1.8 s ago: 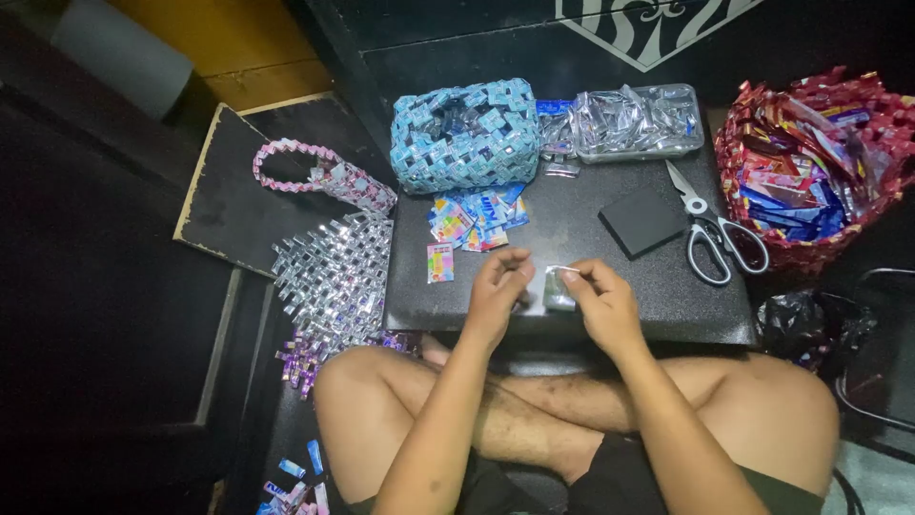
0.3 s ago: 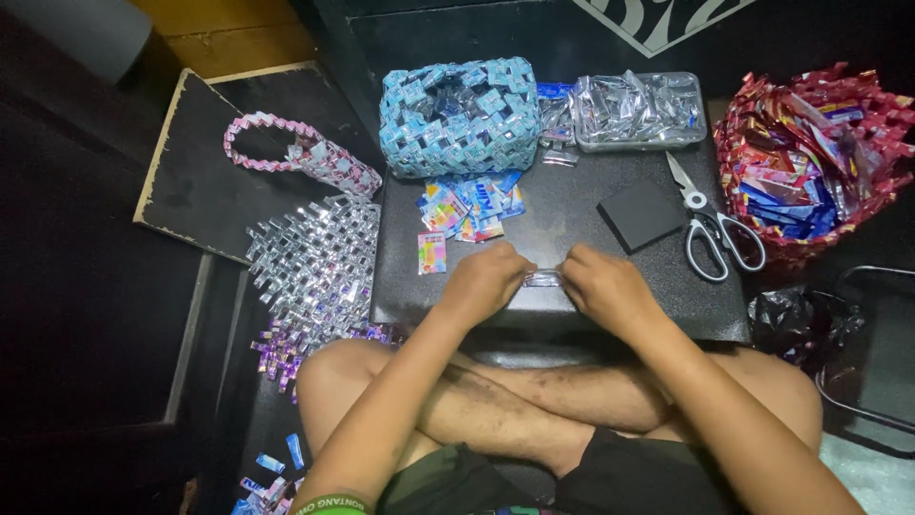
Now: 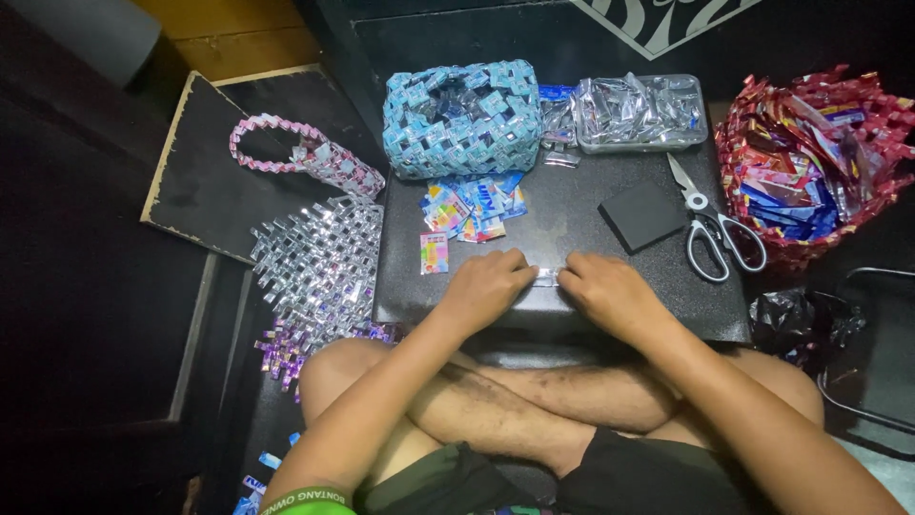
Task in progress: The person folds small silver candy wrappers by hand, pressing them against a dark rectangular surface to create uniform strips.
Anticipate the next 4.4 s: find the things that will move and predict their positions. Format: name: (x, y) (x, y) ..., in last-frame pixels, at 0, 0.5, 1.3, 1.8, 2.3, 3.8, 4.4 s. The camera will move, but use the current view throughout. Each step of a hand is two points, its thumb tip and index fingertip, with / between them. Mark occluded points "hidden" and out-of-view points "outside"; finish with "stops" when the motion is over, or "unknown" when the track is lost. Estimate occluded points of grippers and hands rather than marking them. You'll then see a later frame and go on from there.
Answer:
flat black square block: (643, 216) (643, 216) (643, 216) (587, 262) (584, 265) (580, 269) (599, 229)
left hand: (522, 273)/(529, 273) (542, 283)/(533, 255) (553, 274)/(547, 245) (551, 279)/(547, 246) (550, 279)/(547, 245) (544, 282)/(539, 271) (545, 283)/(542, 278)
right hand: (571, 279)/(565, 280) (566, 297)/(556, 286) (616, 228)/(662, 172) (599, 298)/(570, 261) (596, 299)/(567, 272) (590, 301)/(566, 276) (584, 267)/(575, 241)

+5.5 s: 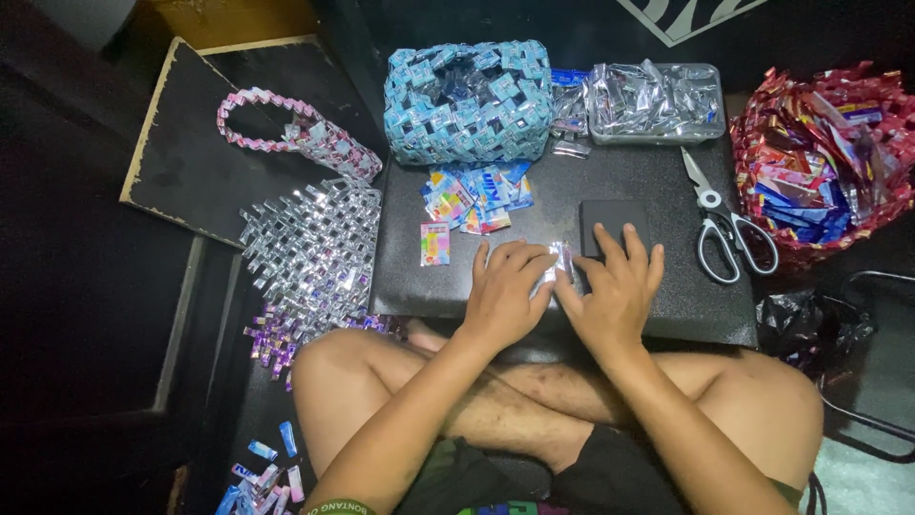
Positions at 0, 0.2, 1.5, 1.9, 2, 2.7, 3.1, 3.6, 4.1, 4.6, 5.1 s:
flat black square block: (613, 230) (613, 230) (613, 230) (613, 230) (613, 230) (613, 230) (613, 230) (613, 230) (591, 262) stops
left hand: (551, 284)/(552, 262) (552, 283)/(554, 261) (550, 273)/(552, 245) (551, 277)/(558, 249) (552, 273)/(556, 246) (549, 273)/(558, 248) (556, 271)/(555, 251) (562, 279)/(557, 251) (555, 277)/(554, 246) (551, 297)/(553, 282) (555, 296)/(555, 288)
right hand: (563, 270)/(578, 267) (566, 269)/(575, 273) (556, 277)/(563, 281) (556, 278)/(565, 282) (556, 278)/(565, 282) (554, 287)/(560, 282) (548, 321)/(558, 294) (615, 271)/(617, 192) (590, 295)/(575, 259) stops

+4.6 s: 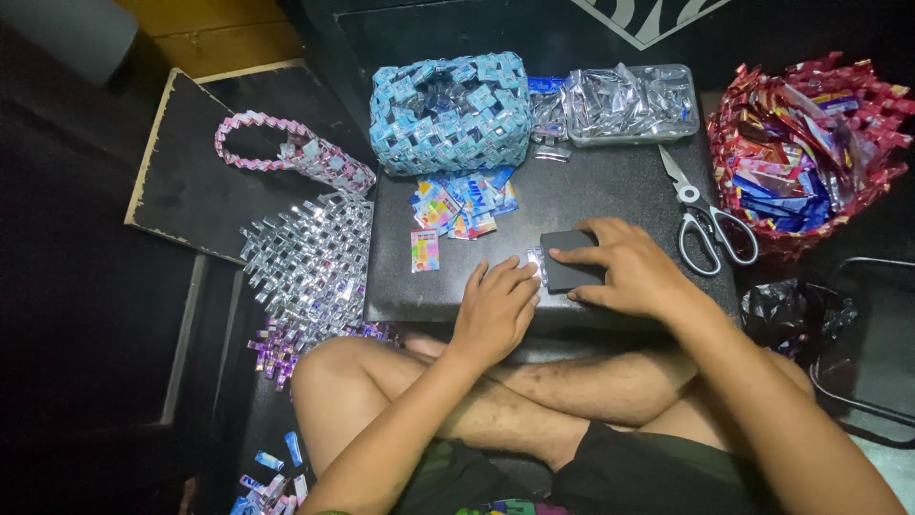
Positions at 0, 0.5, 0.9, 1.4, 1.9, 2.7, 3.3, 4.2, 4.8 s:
small silver candy wrapper: (536, 265) (537, 266) (535, 266) (533, 262) (537, 263) (539, 274) (539, 274) (547, 283) (546, 282)
flat black square block: (575, 260) (573, 256) (571, 251) (567, 247) (593, 268) (634, 228) stops
left hand: (537, 297)/(539, 282) (540, 295)/(542, 288) (539, 296)/(540, 290) (534, 294)/(539, 290) (534, 294)/(534, 288) (542, 298)/(533, 284) (528, 285)/(529, 259) (527, 279)/(531, 270) (526, 278)/(523, 279)
right hand: (575, 294)/(562, 260) (571, 289)/(561, 256) (572, 286)/(560, 251) (568, 280)/(556, 247) (588, 303)/(581, 265) (566, 275)/(564, 254) (554, 281)/(560, 273) (560, 280)/(563, 262) (564, 276)/(566, 281)

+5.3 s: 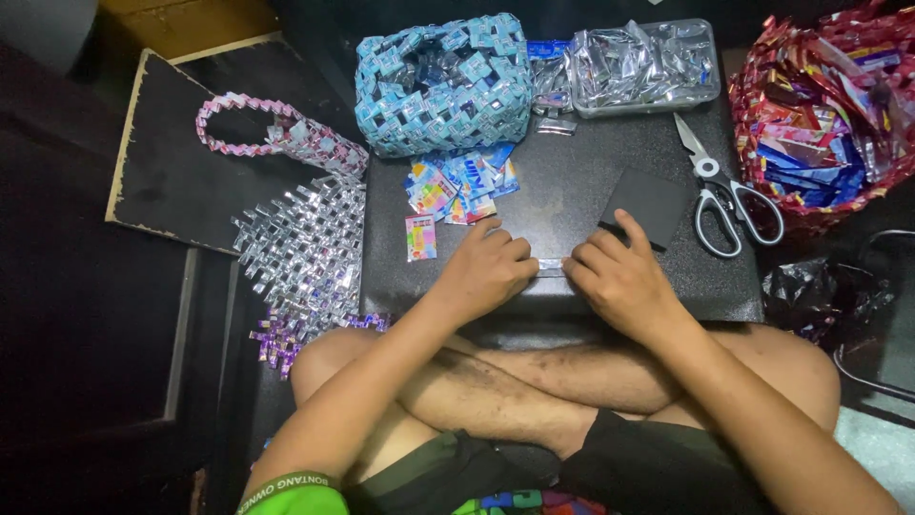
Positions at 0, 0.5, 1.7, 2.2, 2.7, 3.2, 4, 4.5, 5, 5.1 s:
small silver candy wrapper: (550, 267) (542, 267) (540, 256) (540, 255) (539, 252) stops
flat black square block: (643, 209) (643, 209) (643, 209) (579, 252) (577, 248) (581, 250) (578, 252) (578, 239) stops
left hand: (532, 263)/(526, 268) (530, 268)/(528, 258) (547, 267)/(542, 258) stops
right hand: (567, 263)/(571, 265) (572, 294)/(559, 275) (596, 264)/(604, 216) (589, 284)/(568, 250) (589, 282)/(567, 254) (591, 285)/(570, 255) (591, 287)/(569, 256) (585, 273)/(565, 243) stops

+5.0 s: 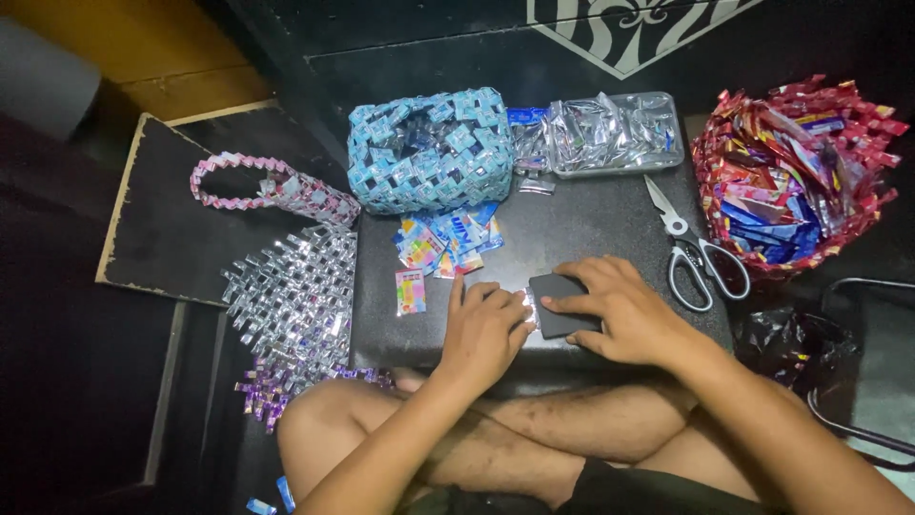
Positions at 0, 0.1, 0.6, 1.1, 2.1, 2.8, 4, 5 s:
small silver candy wrapper: (528, 306) (528, 307) (527, 308) (526, 310) (530, 321) (521, 328) (514, 329) (513, 348)
flat black square block: (565, 305) (564, 305) (562, 302) (592, 290) (606, 287) stops
left hand: (532, 324)/(526, 313) (532, 326)/(525, 315) (532, 326)/(526, 319) (530, 328)/(525, 316) (510, 324)/(512, 290) (508, 314)/(521, 307) (493, 316)/(503, 311) (489, 339)/(496, 316)
right hand: (571, 340)/(552, 308) (570, 338)/(551, 307) (562, 338)/(547, 304) (568, 306)/(587, 269) (534, 329)/(553, 317) (533, 337)/(546, 339) (534, 338)/(531, 347) (529, 369)/(523, 365)

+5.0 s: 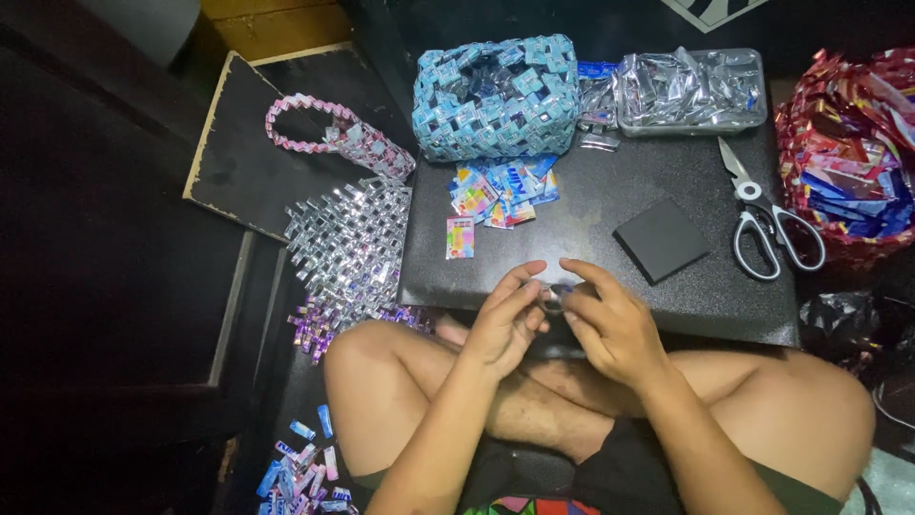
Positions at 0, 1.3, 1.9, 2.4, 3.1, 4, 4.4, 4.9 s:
small silver candy wrapper: (555, 293) (571, 314) (577, 301) (568, 302) (586, 307) (578, 307) (582, 310) (578, 301)
left hand: (532, 283)/(540, 263) (546, 321)/(544, 291) (581, 327)/(562, 309) (550, 310)/(551, 293) (591, 335)/(571, 308) (589, 334)/(566, 303) (591, 337)/(568, 311) (581, 321)/(573, 293)
right hand: (570, 312)/(563, 309) (578, 328)/(590, 281) (609, 291)/(584, 270) (592, 295)/(585, 282) (614, 293)/(599, 288) (593, 294)/(584, 287) (586, 292)/(595, 299) (597, 288)/(591, 273)

